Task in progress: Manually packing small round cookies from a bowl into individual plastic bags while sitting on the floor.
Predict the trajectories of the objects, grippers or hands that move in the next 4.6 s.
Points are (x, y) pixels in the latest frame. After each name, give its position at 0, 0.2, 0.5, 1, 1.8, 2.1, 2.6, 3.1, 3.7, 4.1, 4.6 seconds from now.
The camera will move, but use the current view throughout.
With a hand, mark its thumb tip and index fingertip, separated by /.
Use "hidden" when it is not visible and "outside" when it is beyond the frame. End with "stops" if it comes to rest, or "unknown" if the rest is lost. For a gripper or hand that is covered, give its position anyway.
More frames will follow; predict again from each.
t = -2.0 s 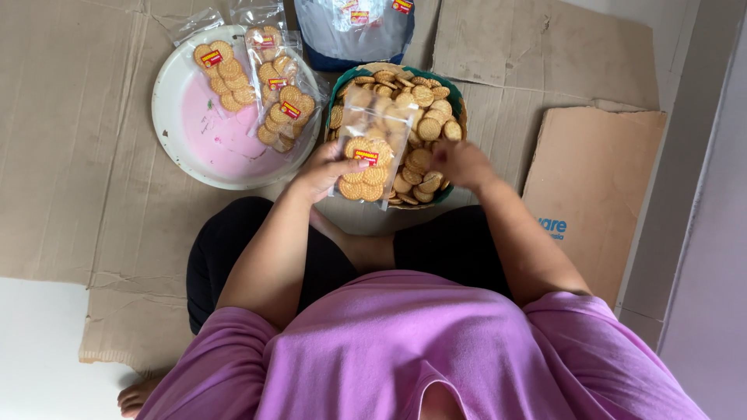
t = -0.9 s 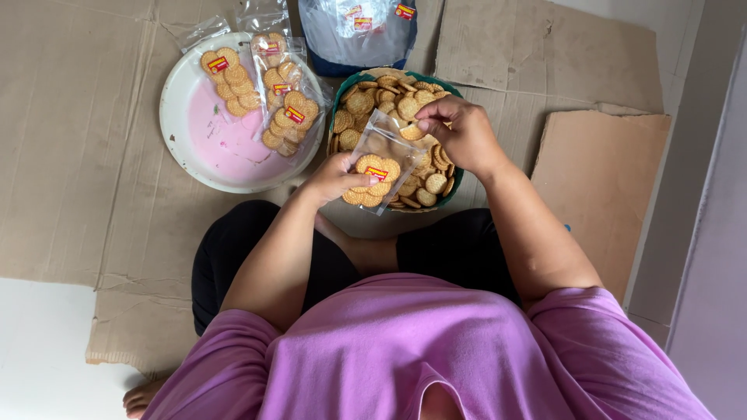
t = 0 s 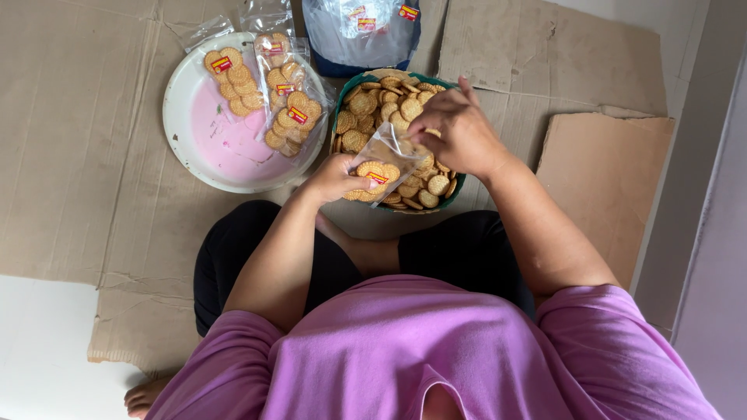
small round cookie: (411, 145) (410, 148) (392, 167) (396, 168) (394, 159) (399, 163) (402, 172) (401, 178) (404, 178) (404, 183) (407, 177)
small round cookie: hidden hidden hidden hidden hidden (440, 126) (423, 123) (405, 149) (392, 156) (390, 164) (388, 160)
left hand: (378, 194)/(376, 178) (371, 186)/(381, 164) (380, 186)/(380, 164) (380, 188)/(383, 164) (377, 173)/(377, 160) (377, 177)/(379, 160) (384, 184)/(385, 166) (386, 190)/(386, 169) (392, 189)/(386, 179) (391, 194)/(387, 181) (389, 183)/(390, 171)
right hand: (414, 140)/(415, 134) (428, 124)/(423, 123) (404, 153)/(409, 145) (399, 158)/(405, 147) (429, 170)/(429, 162) (445, 130)/(451, 118) (430, 126)/(437, 111) (415, 150)/(415, 140) (399, 162)/(406, 147) (405, 167)/(402, 153) (397, 164)/(408, 149)

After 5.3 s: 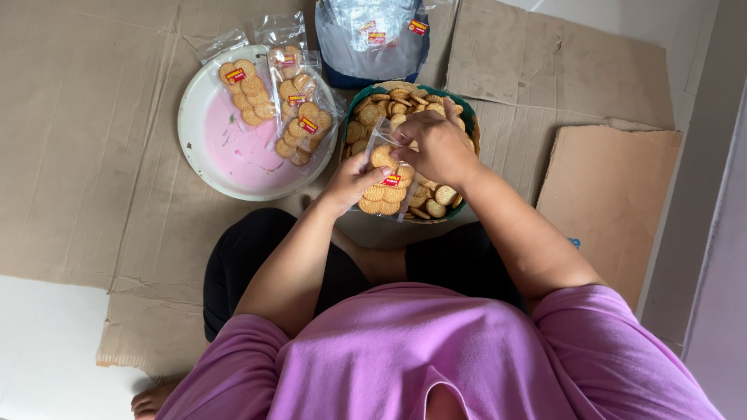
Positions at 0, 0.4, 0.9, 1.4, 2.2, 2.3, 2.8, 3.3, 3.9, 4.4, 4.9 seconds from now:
clear labeled bag of cookies: (388, 175) (386, 179) (389, 178) (391, 188) (385, 196) (387, 196) (394, 201) stops
small round cookie: (384, 157) (384, 163) (381, 164) (383, 174) (376, 177) (378, 178) (383, 180) (384, 186) (383, 184) stops
left hand: (388, 174)/(388, 161) (389, 180)/(389, 163) (389, 165)/(388, 159) (378, 163)/(380, 171) (363, 152)/(364, 160) (366, 153)/(366, 162) (373, 161)/(373, 165) (388, 162)/(388, 162) (384, 161)/(388, 163) (380, 155)/(384, 163) (385, 153)/(389, 159)
right hand: (400, 158)/(402, 142) (401, 159)/(404, 149) (405, 159)/(402, 152) (407, 151)/(404, 157) (409, 154)/(406, 164) (410, 153)/(407, 162) (410, 156)/(406, 165) (402, 160)/(401, 164) (405, 156)/(407, 164) (403, 152)/(410, 161) (401, 157)/(403, 160)

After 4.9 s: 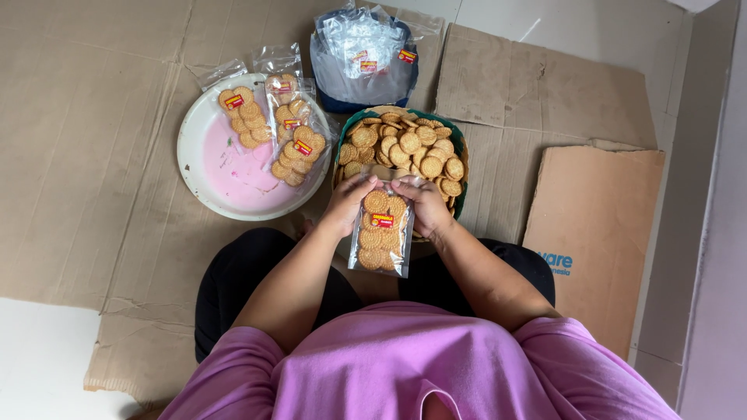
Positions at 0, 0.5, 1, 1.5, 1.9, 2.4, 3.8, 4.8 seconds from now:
clear labeled bag of cookies: (382, 224) (379, 217) (378, 213) (376, 210) (378, 214) (375, 212) (372, 214) (372, 218)
left hand: (376, 177)/(381, 183) (366, 169)/(367, 179) (384, 178)/(381, 172) (363, 169)/(369, 168) (379, 179)/(380, 174) (360, 169)/(363, 175) (356, 170)/(353, 176) (359, 174)/(354, 183)
right hand: (392, 181)/(393, 184) (395, 162)/(401, 178) (376, 171)/(384, 174) (400, 162)/(394, 175) (381, 173)/(391, 180) (396, 166)/(398, 179) (397, 173)/(397, 183) (394, 176)/(396, 186)

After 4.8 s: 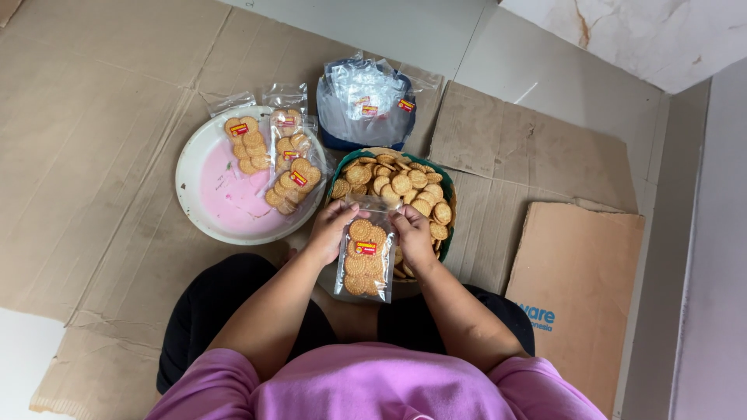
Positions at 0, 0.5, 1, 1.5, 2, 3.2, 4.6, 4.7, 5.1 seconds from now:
clear labeled bag of cookies: (366, 250) (376, 249) (377, 253) (378, 253) (377, 255) (371, 254) (384, 255) stops
small round cookie: (361, 230) (368, 231) (370, 233) (371, 233) (371, 236) (362, 235) (375, 237) stops
left hand: (358, 206)/(352, 215) (361, 208)/(355, 213) (361, 212)/(354, 215) (367, 210)/(361, 216) (367, 212)/(362, 218) (357, 211)/(353, 218) (371, 216)/(370, 214) (370, 215)/(369, 214) (366, 217)/(361, 221)

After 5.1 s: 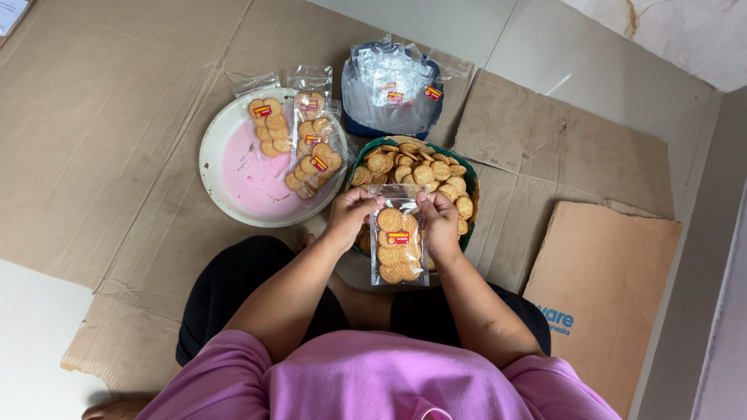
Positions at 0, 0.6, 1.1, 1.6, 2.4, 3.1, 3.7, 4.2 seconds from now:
clear labeled bag of cookies: (398, 238) (352, 164) (303, 161) (316, 161) (306, 156) (280, 197) (295, 184) (295, 184)
clear labeled bag of cookies: (267, 120) (267, 120) (267, 120) (267, 120) (234, 124) (261, 122) (272, 119) (272, 119)
clear zip bag with red label: (438, 86) (438, 86) (438, 86) (438, 86) (438, 86) (438, 86) (444, 84) (398, 129)
left hand: (380, 200)/(375, 203) (343, 188)/(334, 165) (290, 181)/(283, 157) (313, 192)/(291, 158) (312, 177)/(276, 141) (297, 169)/(257, 126) (285, 164)/(247, 138) (285, 158)/(305, 150)
right hand: (419, 193)/(418, 204) (437, 189)/(433, 178) (434, 191)/(427, 183) (433, 193)/(426, 187) (329, 206)/(336, 188) (318, 191)/(309, 159) (405, 140)/(437, 95) (405, 172)/(407, 154)

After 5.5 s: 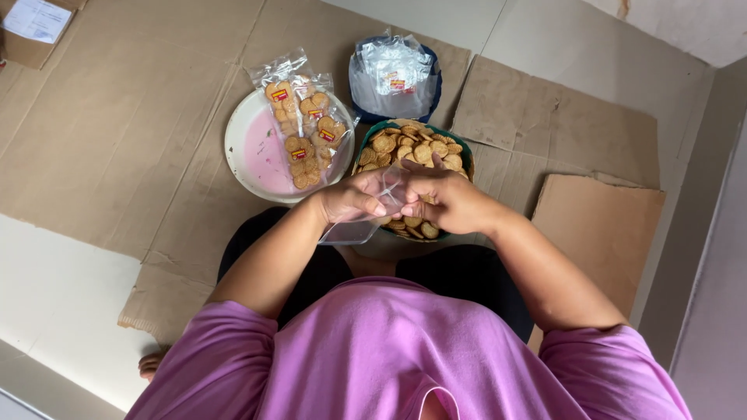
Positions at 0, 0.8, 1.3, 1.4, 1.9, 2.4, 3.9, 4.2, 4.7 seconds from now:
clear zip bag with red label: (368, 210) (354, 194) (358, 193) (357, 194) (377, 209) (373, 212) (373, 165) stops
small round cookie: hidden hidden hidden hidden (404, 165) (396, 191) (369, 176) stops
left hand: (384, 217)/(411, 184) (345, 181)/(370, 176) (344, 177)/(375, 172) (349, 173)/(378, 168) (378, 188)/(406, 190) (379, 185)/(409, 191) (367, 192)/(364, 170) stops
right hand: (404, 216)/(416, 208) (421, 184)/(425, 184) (415, 203)/(426, 187) (413, 199)/(426, 192) (407, 173)/(413, 159) (399, 189)/(393, 181) (423, 189)/(416, 180) (441, 151)/(454, 143) (438, 155)/(444, 145)

